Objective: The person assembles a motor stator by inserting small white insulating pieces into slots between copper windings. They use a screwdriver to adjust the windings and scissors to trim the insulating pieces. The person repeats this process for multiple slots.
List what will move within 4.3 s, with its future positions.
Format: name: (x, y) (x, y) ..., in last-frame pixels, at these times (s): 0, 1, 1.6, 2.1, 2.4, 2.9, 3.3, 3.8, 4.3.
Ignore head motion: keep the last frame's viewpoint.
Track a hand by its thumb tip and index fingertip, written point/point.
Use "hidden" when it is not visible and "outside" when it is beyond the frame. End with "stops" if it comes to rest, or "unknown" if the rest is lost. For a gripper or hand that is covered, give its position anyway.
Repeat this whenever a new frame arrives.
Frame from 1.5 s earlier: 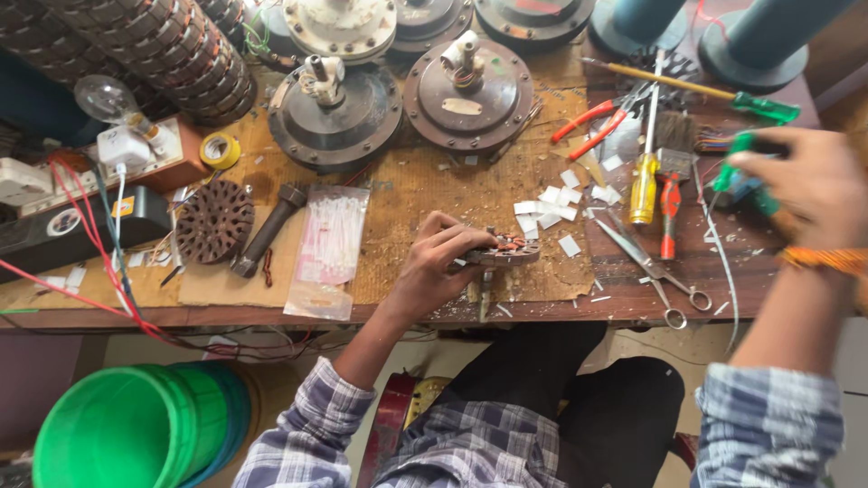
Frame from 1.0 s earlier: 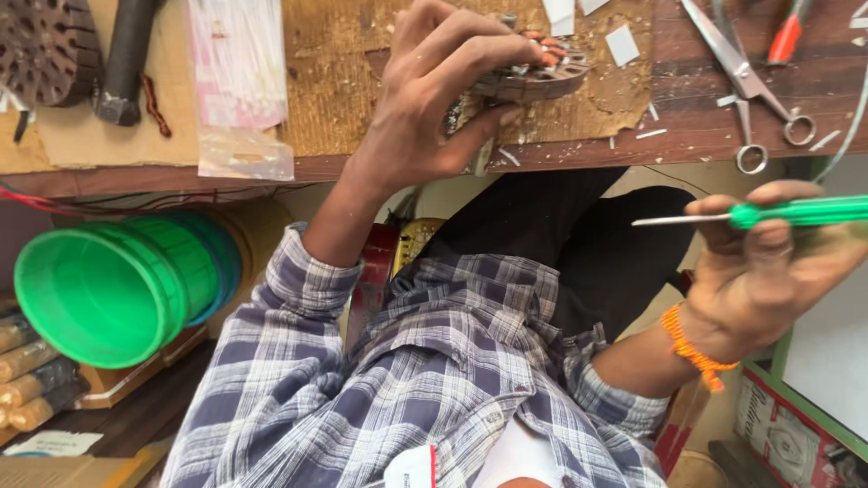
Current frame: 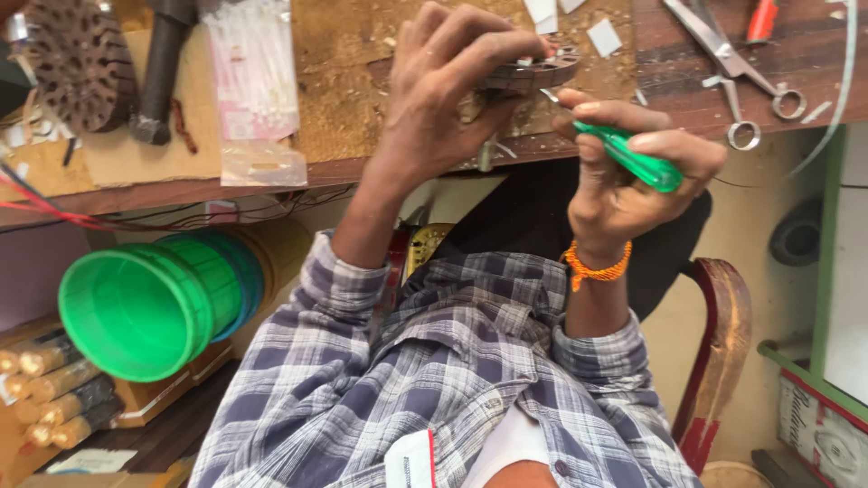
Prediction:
small green-handled screwdriver: (617, 146) (644, 145) (662, 142) (650, 124) (646, 137) (615, 180) (643, 147) (662, 174) (668, 145)
copper-wound motor stator on shaft: (515, 68) (529, 72) (524, 69) (523, 72) (529, 72) (538, 71) (532, 66) (537, 68) (547, 71)
left hand: (516, 98)/(531, 49) (514, 79)/(545, 37) (521, 99)/(547, 35) (512, 95)/(553, 41) (523, 80)/(566, 42) (543, 80)/(568, 45) (536, 79)/(561, 48) (541, 75)/(566, 47) (557, 70)/(581, 43)
right hand: (585, 136)/(652, 135) (635, 136)/(710, 130) (644, 138)/(719, 130) (631, 120)/(702, 107) (619, 124)/(683, 128) (586, 149)/(619, 160) (606, 116)/(644, 111) (622, 154)/(657, 146) (623, 133)/(665, 116)

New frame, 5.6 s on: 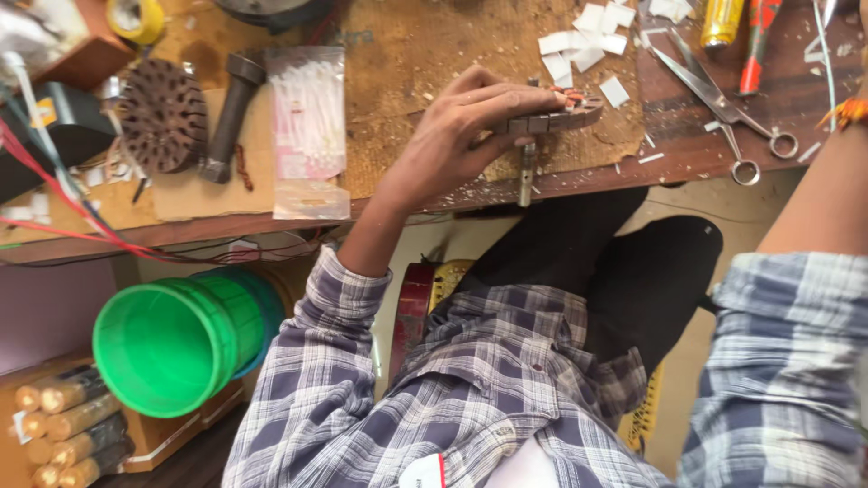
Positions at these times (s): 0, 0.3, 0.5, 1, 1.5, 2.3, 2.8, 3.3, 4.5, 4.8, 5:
copper-wound motor stator on shaft: (540, 115) (537, 115) (533, 119) (533, 127) (537, 110) (431, 49) (453, 59) stops
small white insulating piece: (614, 91) (614, 91) (614, 91) (614, 91) (614, 91) (614, 91) (624, 83) (638, 88) (604, 79) stops
left hand: (531, 145)/(560, 96) (520, 149)/(547, 78) (506, 151)/(538, 94) (494, 162)/(518, 118) (521, 143)/(528, 97) (429, 66)/(408, 22) (422, 82)/(436, 51) (456, 121)/(431, 23) (359, 133)/(365, 126) (365, 132)/(372, 125) (370, 131)/(376, 126)

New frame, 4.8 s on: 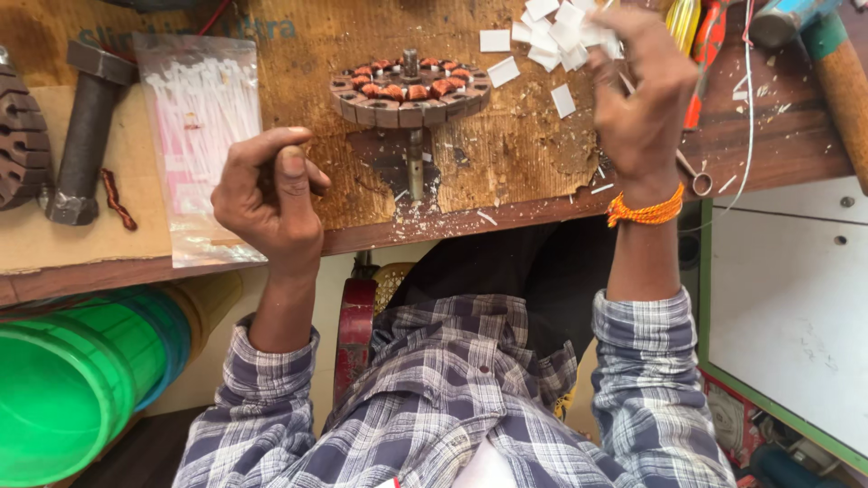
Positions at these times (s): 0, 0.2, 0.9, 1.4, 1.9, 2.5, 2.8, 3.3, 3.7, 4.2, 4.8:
steel scissors: (682, 163) (682, 163) (682, 163) (682, 163) (682, 163) (682, 163) (682, 163) (682, 163) (752, 188) (702, 140) (727, 153)
small white insulating piece: hidden hidden hidden hidden (603, 46) (614, 26) (614, 25) (617, 50) (615, 114) stops
left hand: (289, 148)/(295, 136) (295, 146)/(300, 136) (340, 181)/(360, 175) (488, 249)/(485, 245) (435, 230)/(437, 225) (410, 205)/(413, 207) (419, 205)/(422, 206) (419, 202)/(419, 203) (420, 205)/(419, 205) (418, 201)/(415, 201) (435, 204)/(426, 206)
right hand: (593, 47)/(597, 25) (540, 66)/(563, 27) (598, 65)/(608, 13) (525, 48)/(528, 29) (600, 76)/(614, 24) (617, 37)/(647, 21) (626, 36)/(642, 25) (637, 61)/(619, 28) (618, 147)/(620, 115) (666, 104)/(646, 90) (593, 32)/(601, 31)

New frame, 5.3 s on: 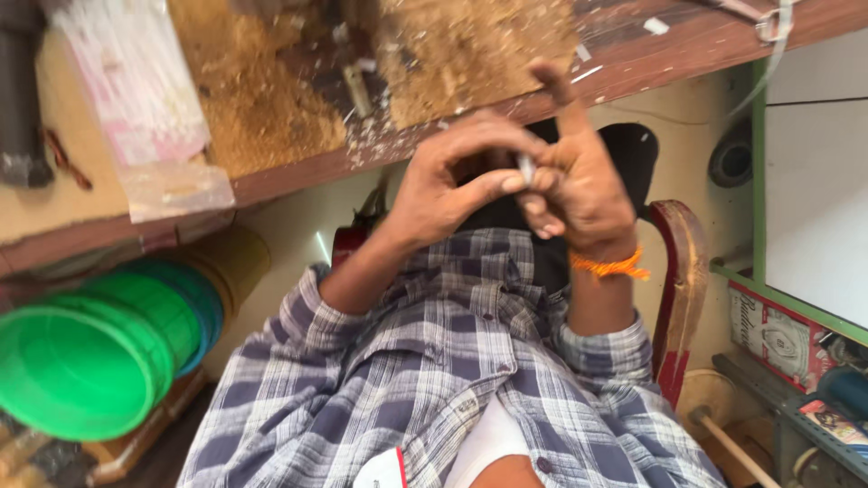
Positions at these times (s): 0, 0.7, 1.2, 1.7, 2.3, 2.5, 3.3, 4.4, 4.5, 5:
steel scissors: (732, 8) (732, 8) (732, 8) (732, 8) outside outside (722, 83) (581, 182) (588, 173) (628, 132)
small white insulating piece: (526, 169) (478, 200) (482, 213) (502, 224) hidden hidden (504, 216) (529, 205) (531, 197) (536, 149)
long thin white strip: (780, 41) (780, 41) outside outside outside stops
left hand: (517, 179)/(522, 149) (485, 209)/(485, 204) (482, 206)/(479, 209) (508, 231)/(498, 226) (510, 241)/(491, 240) (500, 217)/(482, 223) (503, 218)/(507, 212) (519, 200)/(526, 193) (521, 194)/(533, 186) (533, 159)/(541, 143)
right hand: (549, 177)/(542, 75) (506, 217)/(518, 198) (728, 93)/(782, 49) (834, 35)/(856, 15) (734, 42)/(748, 13) (710, 58)/(729, 15) (657, 143)/(728, 80) (514, 185)/(528, 169) (517, 177)/(532, 158) (543, 166)/(548, 134)

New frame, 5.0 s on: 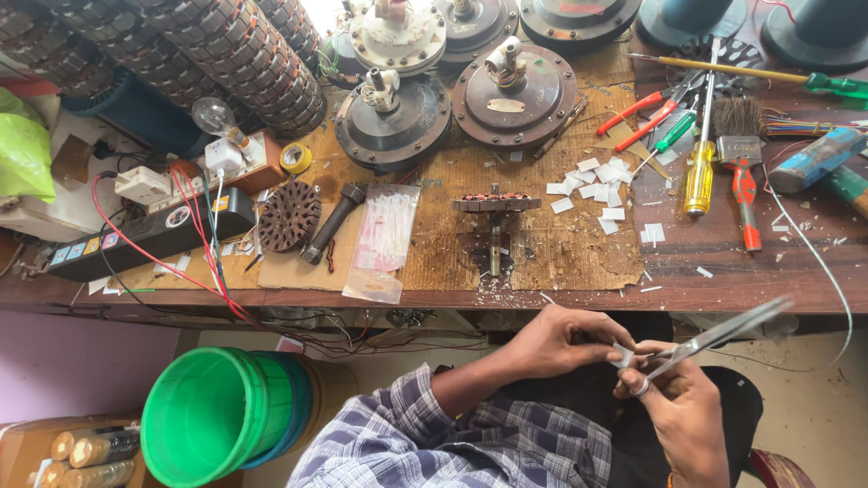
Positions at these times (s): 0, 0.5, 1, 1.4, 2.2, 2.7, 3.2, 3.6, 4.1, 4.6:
steel scissors: (694, 346) (627, 411) (600, 407) (606, 409) (604, 405) (603, 405) (750, 441) (659, 450) (690, 465) (758, 446)
small white insulating piece: (621, 355) (610, 340) (605, 342) (610, 346) (604, 341) (601, 341) (596, 379) (598, 429) (621, 434) (635, 412)
left hand: (614, 356)/(623, 346) (602, 330)/(604, 327) (604, 329)/(604, 331) (607, 333)/(609, 334) (599, 327)/(601, 331) (598, 327)/(599, 331) (592, 385)/(615, 337) (596, 436)/(640, 395) (616, 429)/(621, 424) (621, 402)/(630, 392)
right hand: (628, 376)/(636, 351) (598, 487)/(578, 432) (580, 482)/(562, 432) outside/(568, 435) (587, 483)/(578, 448) (587, 478)/(582, 462) (655, 452)/(657, 406) (606, 449)/(609, 427) (622, 439)/(639, 414) (637, 421)/(652, 394)

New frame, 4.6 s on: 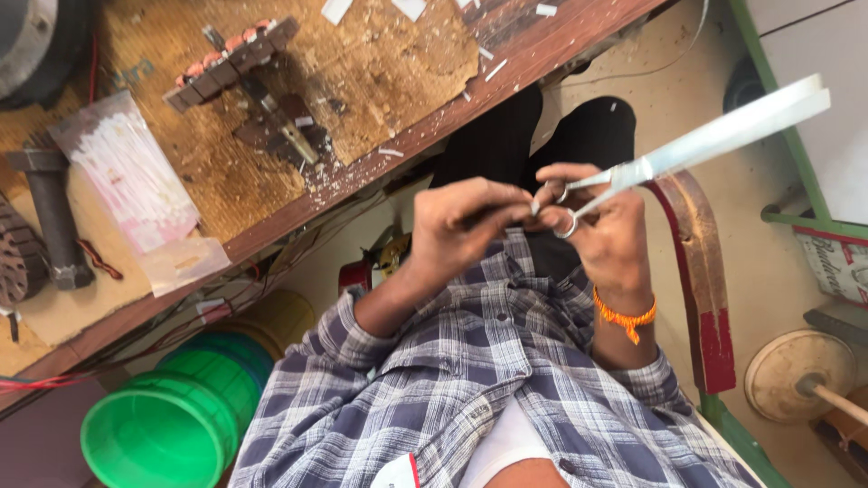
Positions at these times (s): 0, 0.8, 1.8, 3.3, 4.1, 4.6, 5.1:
steel scissors: (644, 168) (489, 211) (498, 208) (603, 97) (483, 193) (487, 192) (590, 47)
small white insulating piece: (534, 206) (463, 158) (466, 156) (502, 172) (425, 162) (423, 163) (419, 187)
left hand: (519, 207)/(522, 193) (454, 148)/(456, 139) (460, 143)/(463, 142) (488, 176)/(486, 157) (413, 156)/(418, 151) (411, 155)/(418, 152) (410, 192)/(408, 180)
right hand: (539, 212)/(543, 174) (497, 294)/(470, 246) (502, 279)/(483, 239) (527, 168)/(533, 131) (507, 271)/(480, 222) (513, 267)/(492, 231) (567, 113)/(586, 41)

